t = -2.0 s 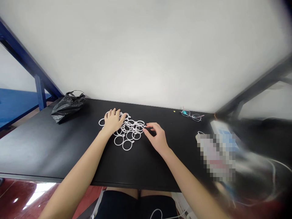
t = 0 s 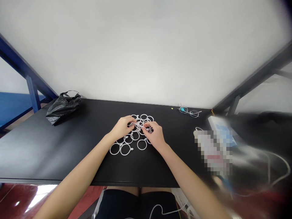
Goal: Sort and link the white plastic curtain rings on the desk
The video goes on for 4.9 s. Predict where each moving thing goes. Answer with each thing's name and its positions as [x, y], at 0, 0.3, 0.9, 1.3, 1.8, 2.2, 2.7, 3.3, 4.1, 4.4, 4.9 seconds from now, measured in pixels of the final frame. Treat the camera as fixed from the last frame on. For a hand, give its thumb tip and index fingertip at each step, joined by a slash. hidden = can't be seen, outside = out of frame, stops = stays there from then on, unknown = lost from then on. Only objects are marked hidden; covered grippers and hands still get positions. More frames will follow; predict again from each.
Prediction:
left hand: [134, 124]/[137, 125] [137, 121]/[136, 116] [138, 124]/[135, 116] [137, 117]/[139, 113] [133, 114]/[141, 112] [131, 112]/[143, 114] [132, 115]/[141, 119] [134, 118]/[138, 123] [144, 128]/[138, 124] [141, 127]/[144, 121] [144, 130]/[147, 127]
right hand: [144, 128]/[143, 127] [146, 125]/[145, 123] [147, 126]/[147, 123] [148, 123]/[148, 123] [147, 124]/[147, 123] [139, 131]/[142, 123] [136, 137]/[139, 122] [138, 134]/[137, 126] [140, 131]/[143, 125] [141, 131]/[143, 123] [142, 136]/[141, 119]

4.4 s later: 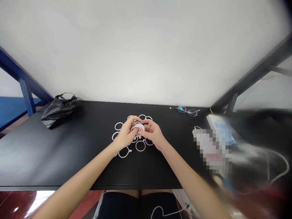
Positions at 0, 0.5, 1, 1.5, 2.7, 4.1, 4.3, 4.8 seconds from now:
bunch of white curtain rings: [138, 128] [139, 129] [138, 130] [137, 131] [139, 132] [139, 132] [139, 134] [140, 134]
left hand: [139, 128]/[142, 122] [143, 131]/[145, 127] [144, 133]/[143, 133] [145, 133]/[143, 135] [142, 139]/[145, 134] [145, 138]/[141, 142] [143, 137]/[143, 140] [140, 135]/[142, 137]
right hand: [139, 133]/[141, 124] [139, 137]/[139, 119] [137, 141]/[136, 125] [137, 135]/[136, 128] [137, 138]/[136, 130] [140, 138]/[134, 122] [139, 132]/[133, 127] [139, 130]/[136, 128]

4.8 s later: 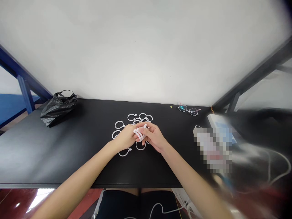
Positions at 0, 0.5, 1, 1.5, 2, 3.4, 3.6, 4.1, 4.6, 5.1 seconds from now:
bunch of white curtain rings: [140, 133] [139, 129] [135, 133] [135, 132] [102, 123] [95, 125] stops
bunch of white curtain rings: hidden hidden hidden hidden hidden [116, 145] [118, 142] [137, 124] [137, 126] [134, 125]
left hand: [139, 134]/[142, 136] [139, 130]/[140, 132] [138, 134]/[145, 128] [142, 126]/[142, 131] [100, 124]/[99, 126] [115, 146]/[116, 146] [116, 142]/[115, 142] [138, 126]/[136, 121] [135, 118]/[138, 119] [130, 114]/[138, 116]
right hand: [139, 129]/[136, 127] [137, 132]/[139, 129] [133, 136]/[132, 145] [133, 139]/[135, 147] [151, 118]/[149, 122] [134, 142]/[132, 141] [136, 132]/[139, 130] [145, 123]/[149, 120] [145, 127]/[144, 122] [145, 128]/[143, 128]

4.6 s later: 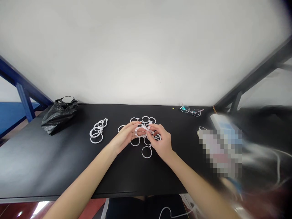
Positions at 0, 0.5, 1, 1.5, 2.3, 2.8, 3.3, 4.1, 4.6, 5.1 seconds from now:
bunch of white curtain rings: [141, 131] [138, 130] [133, 124] [134, 130] [139, 133] [143, 134] [146, 139] [144, 140] [146, 138] [144, 134]
left hand: [138, 123]/[142, 124] [134, 119]/[142, 121] [127, 115]/[135, 116] [134, 120]/[141, 122] [134, 126]/[146, 141] [152, 148]/[153, 151] [155, 151]/[158, 160] [155, 147]/[155, 158] [142, 133]/[135, 147] [144, 137]/[143, 130]
right hand: [149, 132]/[148, 126] [149, 133]/[147, 134] [137, 145]/[139, 148] [148, 131]/[148, 131] [146, 135]/[139, 128] [144, 132]/[139, 128] [142, 134]/[138, 131] [142, 132]/[135, 136] [142, 144]/[143, 137] [142, 143]/[144, 135]

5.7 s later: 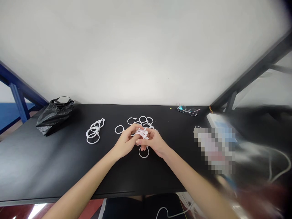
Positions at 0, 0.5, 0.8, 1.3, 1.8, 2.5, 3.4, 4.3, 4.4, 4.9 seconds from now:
bunch of white curtain rings: [141, 134] [139, 137] [141, 137] [138, 139] [137, 141] [87, 130] stops
bunch of white curtain rings: hidden hidden hidden hidden hidden hidden hidden [149, 128] [148, 126] [138, 129]
left hand: [141, 134]/[144, 131] [137, 138]/[142, 133] [137, 138]/[138, 140] [136, 142]/[138, 142] [140, 134]/[139, 143] [86, 130]/[80, 135] [90, 126]/[89, 124] [137, 134]/[134, 135] [137, 136]/[134, 136] [133, 123]/[139, 130]
right hand: [136, 145]/[139, 137] [135, 145]/[135, 143] [135, 142]/[136, 147] [133, 150]/[134, 154] [132, 156]/[138, 156] [146, 127]/[145, 128] [139, 149]/[141, 143] [149, 131]/[147, 129] [149, 129]/[149, 128] [145, 131]/[146, 129]

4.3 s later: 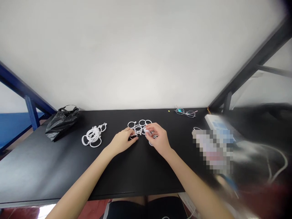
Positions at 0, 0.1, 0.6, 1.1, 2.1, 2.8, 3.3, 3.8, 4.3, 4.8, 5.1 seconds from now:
bunch of white curtain rings: [147, 130] [146, 129] [136, 131] [129, 130] [130, 132] [135, 133] [142, 140] [142, 142] [143, 143] [145, 142] [144, 144]
left hand: [137, 137]/[133, 138] [137, 138]/[133, 139] [132, 126]/[138, 133] [126, 124]/[134, 125] [130, 127]/[136, 129] [135, 129]/[141, 132] [146, 147]/[151, 152] [147, 148]/[150, 153] [148, 147]/[151, 154] [149, 149]/[153, 154] [149, 151]/[154, 156]
right hand: [147, 133]/[145, 131] [147, 131]/[147, 130] [143, 133]/[144, 131] [145, 131]/[144, 129] [145, 130]/[145, 130] [143, 132]/[143, 131] [137, 138]/[137, 132] [138, 136]/[140, 137] [139, 135]/[140, 135] [138, 138]/[136, 138] [138, 135]/[136, 139]

